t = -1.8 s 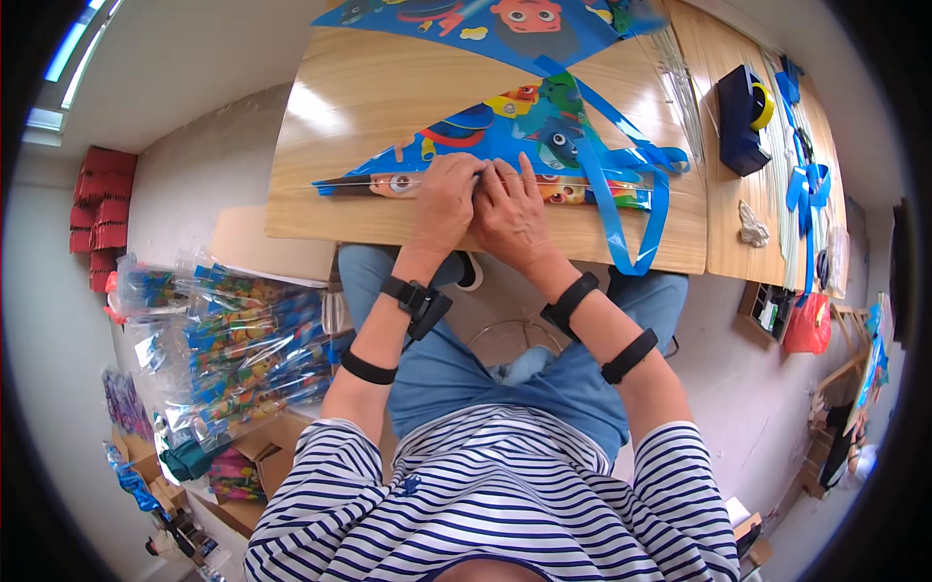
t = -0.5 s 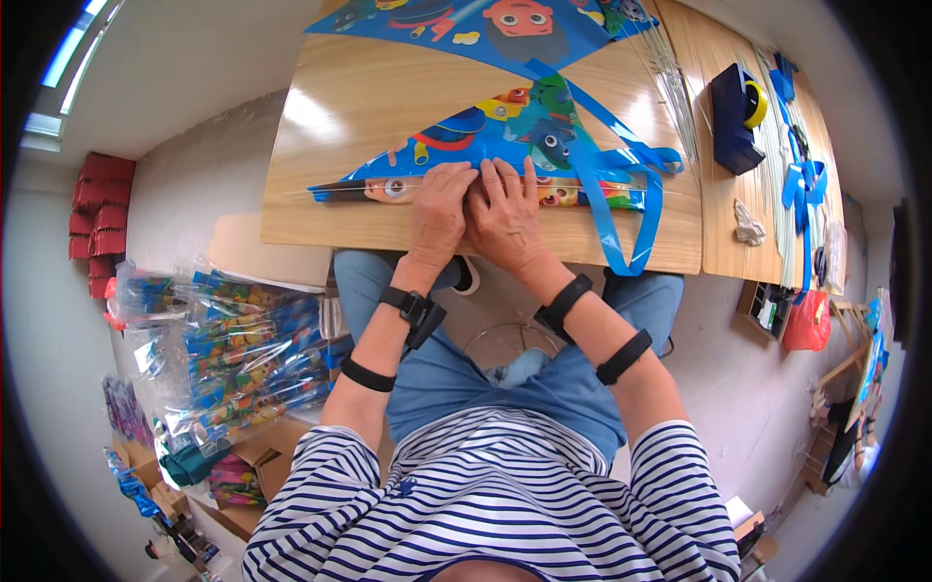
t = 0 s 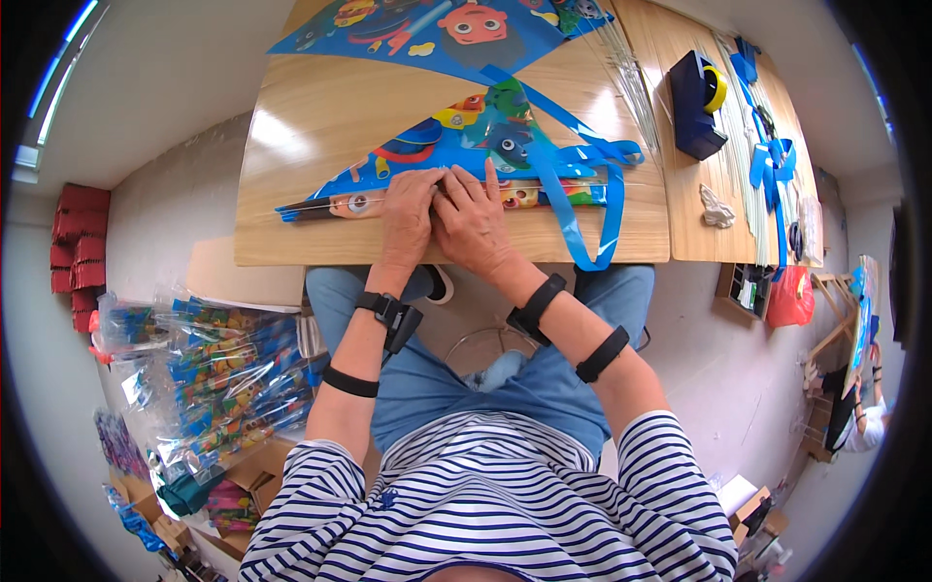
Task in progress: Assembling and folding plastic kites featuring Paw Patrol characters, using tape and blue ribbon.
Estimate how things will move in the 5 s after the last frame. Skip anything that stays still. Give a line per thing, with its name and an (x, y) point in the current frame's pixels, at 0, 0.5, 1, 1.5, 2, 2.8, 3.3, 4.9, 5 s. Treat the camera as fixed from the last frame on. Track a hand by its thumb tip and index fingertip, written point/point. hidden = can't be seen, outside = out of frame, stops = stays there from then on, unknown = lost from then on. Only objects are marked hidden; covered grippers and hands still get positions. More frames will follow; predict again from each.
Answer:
blue ribbon tail: (582, 157) (582, 157) (582, 157) (578, 224) (632, 177) (599, 148) (611, 158) (607, 154) (598, 152)
right hand: (437, 214)/(436, 189) (490, 209)/(497, 178) (716, 114)/(712, 115) (599, 250)/(602, 234) (659, 160)/(661, 164) (573, 147)/(571, 136) (618, 170)/(627, 163) (599, 166)/(593, 149) (588, 160)/(580, 141)

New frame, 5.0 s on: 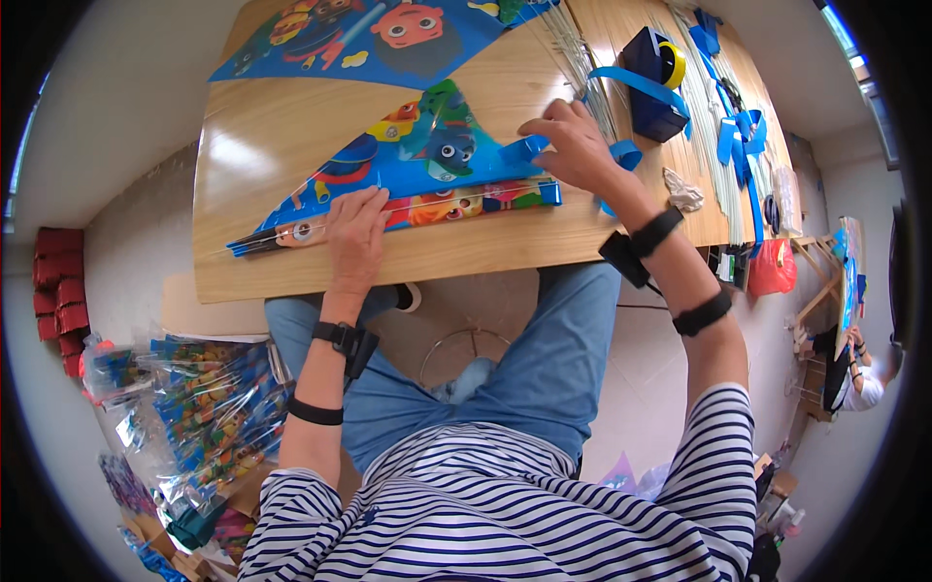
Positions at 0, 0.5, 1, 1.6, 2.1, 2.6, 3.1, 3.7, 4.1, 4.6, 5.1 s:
blue ribbon tail: (553, 145) (601, 155) (584, 155) (589, 157) (590, 156) (599, 154) (581, 152) (597, 162) (600, 137) (635, 137) (581, 76)
left hand: (387, 213)/(387, 193) (390, 211)/(389, 191) (388, 212)/(388, 191) (388, 213)/(387, 190) (389, 214)/(389, 190) (391, 214)/(393, 190) (388, 212)/(393, 189) (386, 212)/(391, 189) (388, 214)/(393, 189) (390, 212)/(392, 190) (407, 202)/(408, 181)
right hand: (541, 156)/(531, 137) (621, 148)/(617, 138) (541, 168)/(548, 172) (546, 165)/(545, 165) (544, 168)/(543, 166) (549, 173)/(549, 171) (596, 150)/(586, 137) (621, 168)/(609, 155) (627, 137)/(624, 131) (705, 136)/(691, 122) (542, 19)/(550, 21)

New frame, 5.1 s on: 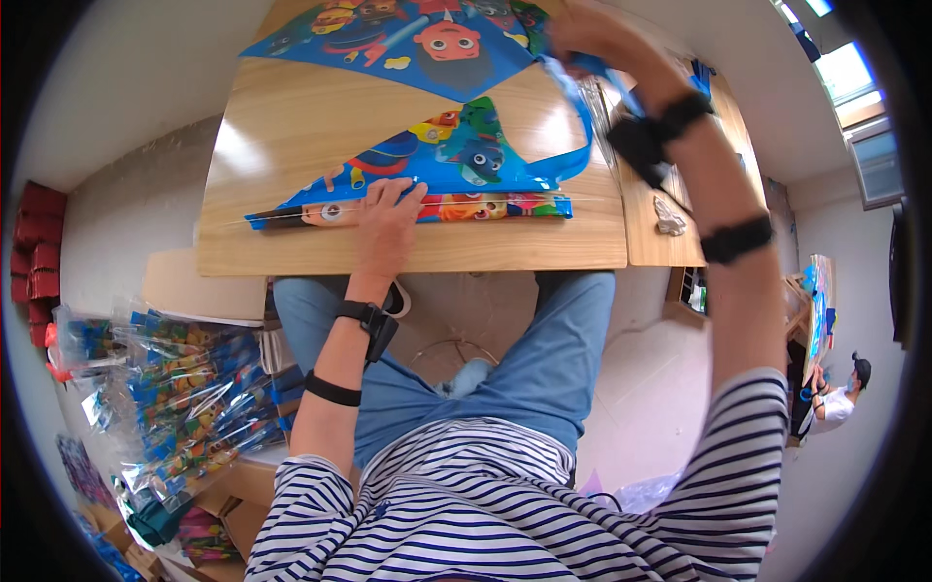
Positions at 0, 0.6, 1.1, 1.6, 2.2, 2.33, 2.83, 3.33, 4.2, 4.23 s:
blue ribbon tail: (580, 109) (422, 171) (415, 174) (414, 175) (411, 176) (416, 176) (410, 181) stops
left hand: (419, 206)/(422, 187) (414, 218)/(419, 194) (406, 214)/(409, 192) (397, 178)/(389, 156) (388, 192)/(375, 179) (389, 190)/(375, 181) (391, 190)/(376, 181) (391, 189)/(376, 185) (339, 195)/(333, 191) (341, 195)/(336, 190)
right hand: (555, 58)/(561, 61) (397, 202)/(400, 152) (407, 236)/(430, 177) (402, 236)/(427, 176) unknown

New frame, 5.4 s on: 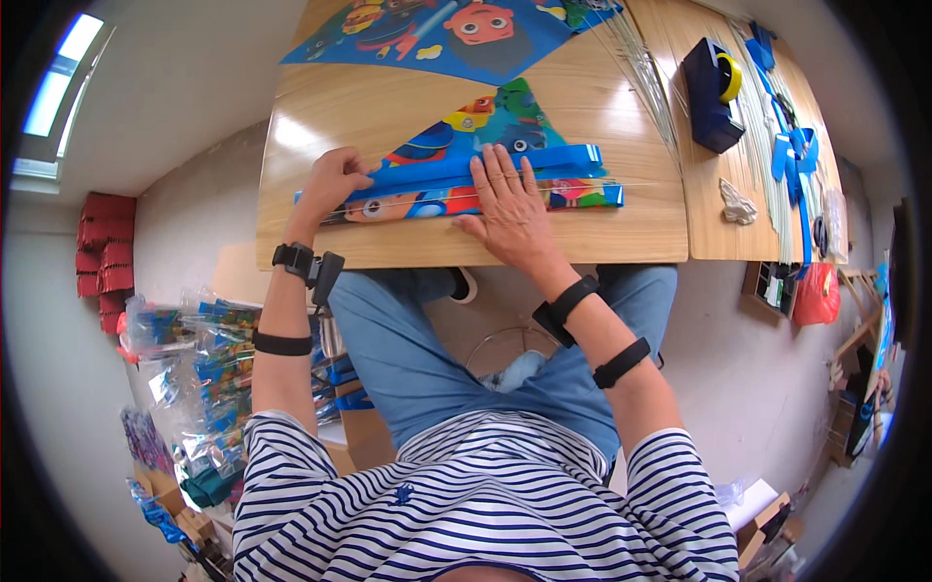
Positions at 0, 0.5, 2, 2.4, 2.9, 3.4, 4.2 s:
left hand: (366, 182)/(358, 178) (359, 187)/(352, 179) (589, 163)/(583, 155) (587, 161)/(583, 153) (582, 174)/(593, 165) (586, 176)/(589, 165) (350, 154)/(350, 150)

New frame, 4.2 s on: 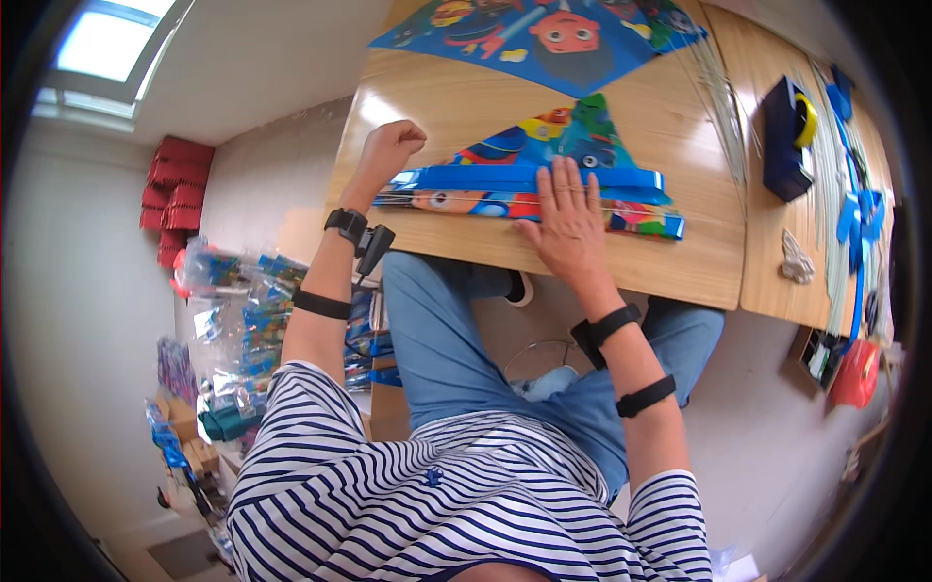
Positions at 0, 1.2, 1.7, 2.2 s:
left hand: (424, 144)/(425, 140) (397, 174)/(394, 174) (530, 165)/(520, 167) (540, 149)/(531, 165)

